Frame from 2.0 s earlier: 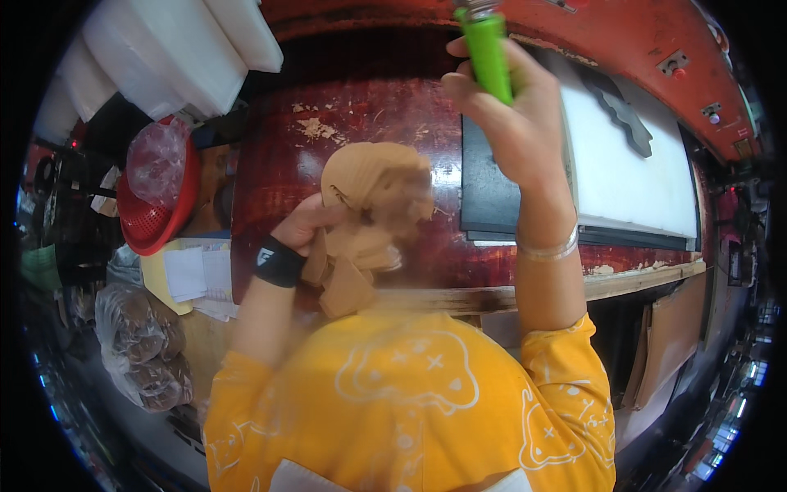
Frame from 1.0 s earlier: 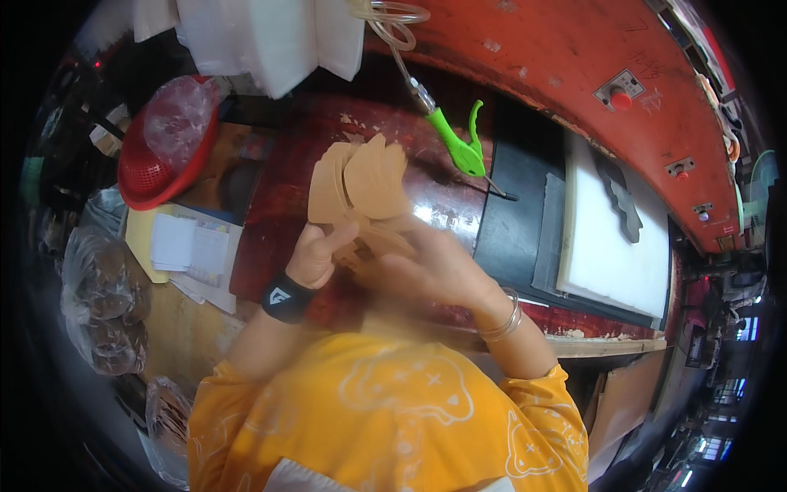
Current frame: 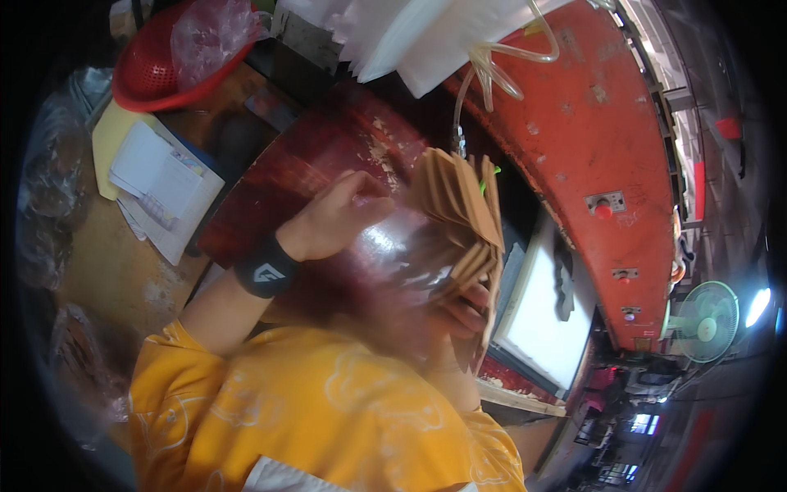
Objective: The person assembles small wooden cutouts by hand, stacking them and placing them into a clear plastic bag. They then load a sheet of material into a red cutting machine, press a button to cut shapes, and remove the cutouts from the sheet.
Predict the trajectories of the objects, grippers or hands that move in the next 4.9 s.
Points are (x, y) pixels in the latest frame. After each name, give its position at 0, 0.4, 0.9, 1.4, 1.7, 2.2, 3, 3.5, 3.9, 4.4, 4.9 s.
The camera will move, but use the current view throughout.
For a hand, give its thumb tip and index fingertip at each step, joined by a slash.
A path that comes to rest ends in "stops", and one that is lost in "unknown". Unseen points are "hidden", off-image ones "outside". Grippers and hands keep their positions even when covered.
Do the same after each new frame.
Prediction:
green air blow gun: (488, 182) (488, 182) (488, 182) (596, 314) (599, 319) (604, 315) (513, 208) (482, 175) stops
stack of tan cutouts: (465, 240) (471, 233) (380, 220) (360, 195) (365, 205) (351, 192) (383, 217) (393, 200) (383, 206) (373, 197) (374, 204)
left hand: (393, 219)/(395, 201) (426, 312)/(470, 271) (339, 175)/(384, 186) (331, 142)/(383, 160) (343, 141)/(393, 153) (335, 130)/(376, 140) (384, 168)/(396, 173) (373, 177)/(393, 180) (361, 192)/(394, 187) (359, 191)/(375, 176) (346, 197)/(375, 177)
right hand: (473, 312)/(459, 253) (468, 309)/(469, 253) (453, 189)/(489, 166) (624, 292)/(633, 204) (622, 312)/(630, 240) (665, 312)/(674, 241) (511, 206)/(558, 195) (398, 256)/(415, 236) (395, 255)/(414, 237) (386, 238)/(426, 208) (389, 239)/(415, 219)

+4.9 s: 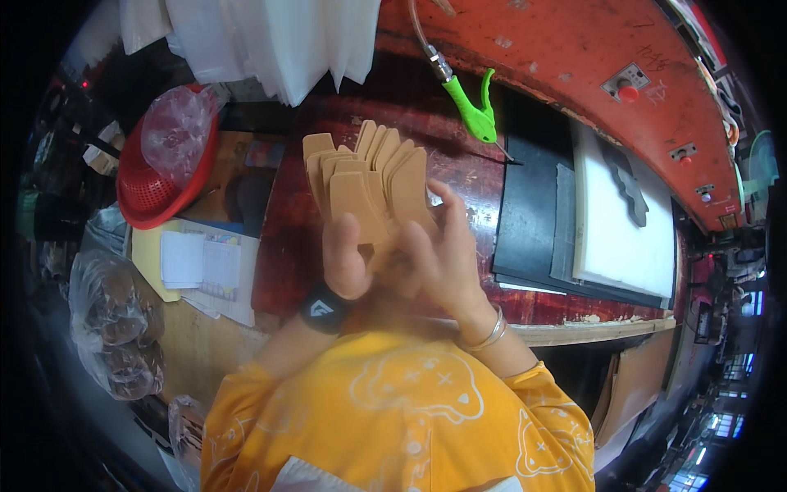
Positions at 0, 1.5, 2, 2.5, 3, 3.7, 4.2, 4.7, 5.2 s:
stack of tan cutouts: (373, 207) (379, 201) (385, 225) (390, 245) (399, 213) (403, 192) (418, 255) (303, 315) (231, 452)
left hand: (336, 218)/(366, 178) (317, 237)/(382, 191) (306, 228)/(364, 204) (356, 223)/(406, 215) (333, 217)/(399, 200) (402, 232)/(405, 185) (403, 274)/(400, 228) (269, 330)/(277, 295) (205, 441)/(216, 420)
right hand: (405, 231)/(422, 199) (419, 233)/(417, 216) (412, 270)/(420, 258) (433, 319)/(444, 306) (435, 225)/(437, 192) (424, 218)/(454, 157) (414, 286)/(423, 198) (306, 366)/(276, 310) (245, 457)/(219, 464)

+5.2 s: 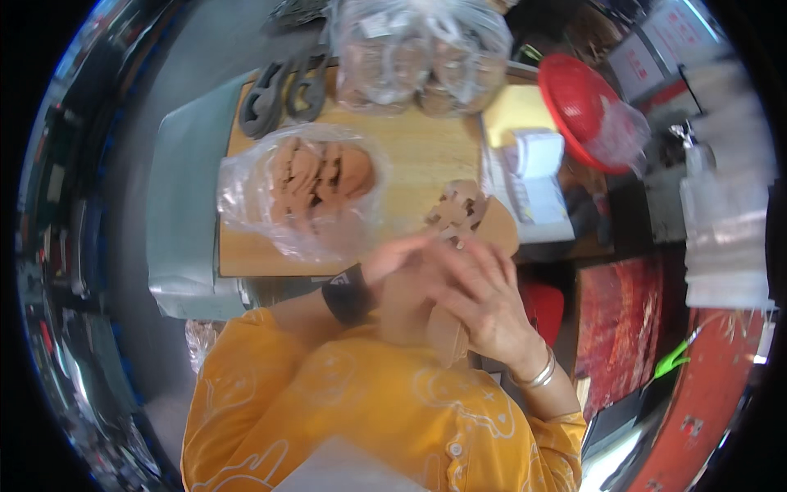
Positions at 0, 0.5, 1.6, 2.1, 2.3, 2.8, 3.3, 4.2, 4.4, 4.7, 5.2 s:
stack of tan cutouts: (443, 277) (366, 236) (326, 207) hidden hidden hidden hidden hidden hidden hidden hidden
clear plastic bag of tan cutouts: (307, 187) (307, 187) (311, 195) (315, 186) (314, 185) (309, 181) (316, 177) (272, 162) (278, 158) (270, 147) (295, 149)
left hand: (422, 226)/(456, 241) (349, 208)/(361, 204) (304, 288)/(300, 272) (251, 235)/(249, 235) (237, 180)/(234, 181) (248, 168)/(246, 125) (283, 195)/(304, 195) (201, 182)/(210, 128) (297, 189)/(289, 120) (258, 145)/(263, 92) (266, 162)/(273, 108)
right hand: (457, 304)/(446, 272) (375, 205)/(361, 207) (316, 212)/(315, 206) (341, 258)/(342, 242) (407, 202)/(421, 191) (385, 158)/(407, 142) (431, 73)/(431, 85) (370, 132)/(376, 71) (310, 134)/(310, 63) (395, 100)/(404, 84) (308, 169)/(312, 131)

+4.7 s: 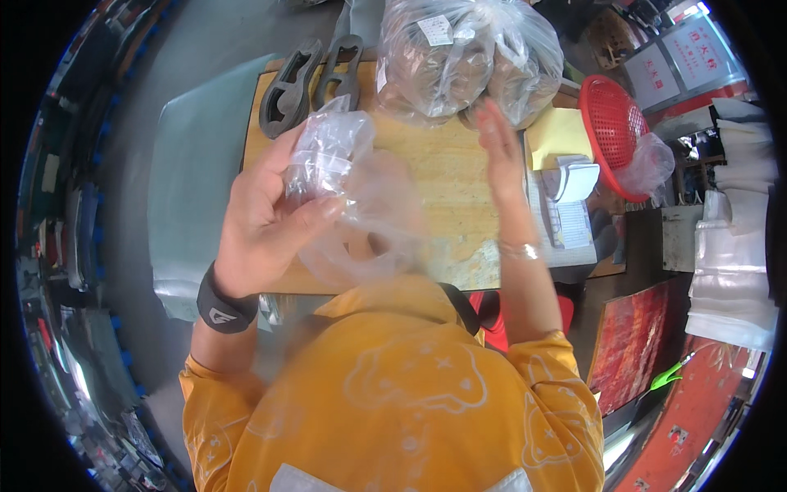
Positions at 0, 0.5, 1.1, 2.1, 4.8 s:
clear plastic bag of tan cutouts: (354, 203) (358, 181) (355, 209) (377, 298) (377, 298)
left hand: (345, 207)/(341, 126) (350, 222)/(349, 146) (305, 211)/(319, 191) (267, 122)/(248, 61) (654, 491)/(663, 488)
right hand: (469, 134)/(473, 111) (370, 205)/(373, 158) (404, 223)/(409, 212) (438, 296)/(444, 288) outside

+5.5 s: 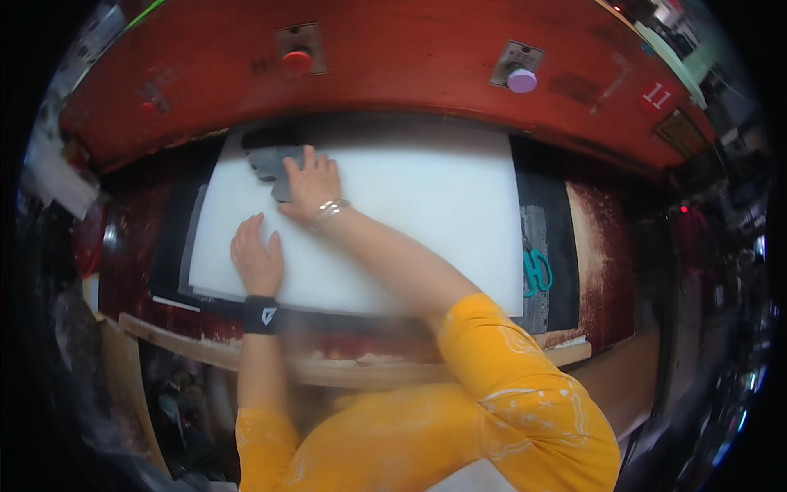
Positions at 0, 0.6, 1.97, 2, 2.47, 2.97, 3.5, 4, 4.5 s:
green air blow gun: (148, 11) hidden outside outside (140, 38) (197, 222) (213, 156) hidden hidden
gray metal cutting die: (278, 166) (546, 228) hidden hidden hidden (588, 213) stops
left hand: (274, 237)/(259, 217) (289, 221)/(258, 192) (173, 2)/outside (176, 0)/outside (128, 83)/(113, 70) (205, 253)/(198, 246) (220, 176)/(219, 162) unknown
right hand: (286, 208)/(293, 162) (573, 272)/(569, 241) (558, 277)/(562, 273) (558, 275)/(562, 271) (560, 263)/(562, 261) (556, 268)/(561, 261) (543, 284)/(553, 271) (558, 343)/(561, 337) (534, 433)/(534, 429)

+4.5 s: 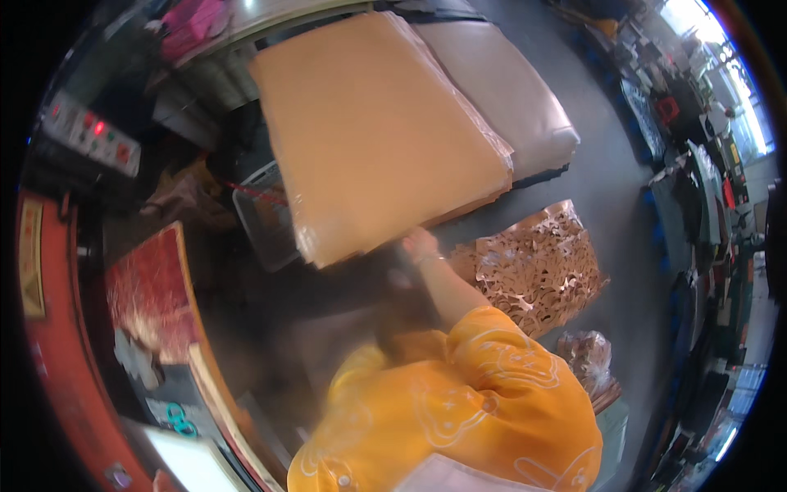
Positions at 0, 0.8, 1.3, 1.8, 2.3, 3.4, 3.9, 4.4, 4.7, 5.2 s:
large glossy tan sheet: (375, 135) (389, 82) (376, 134) outside (675, 96) (266, 487) (241, 469) outside stops
left hand: (154, 479)/(148, 469) (297, 257)/(252, 236) (372, 252)/(362, 238) (340, 248)/(313, 234) (378, 148)/(325, 116) outside outside (208, 464)/(196, 470) (221, 460)/(215, 471) (190, 447)/(186, 461)
right hand: (415, 225)/(411, 226) (383, 108)/(368, 115) (394, 105)/(386, 106) unknown

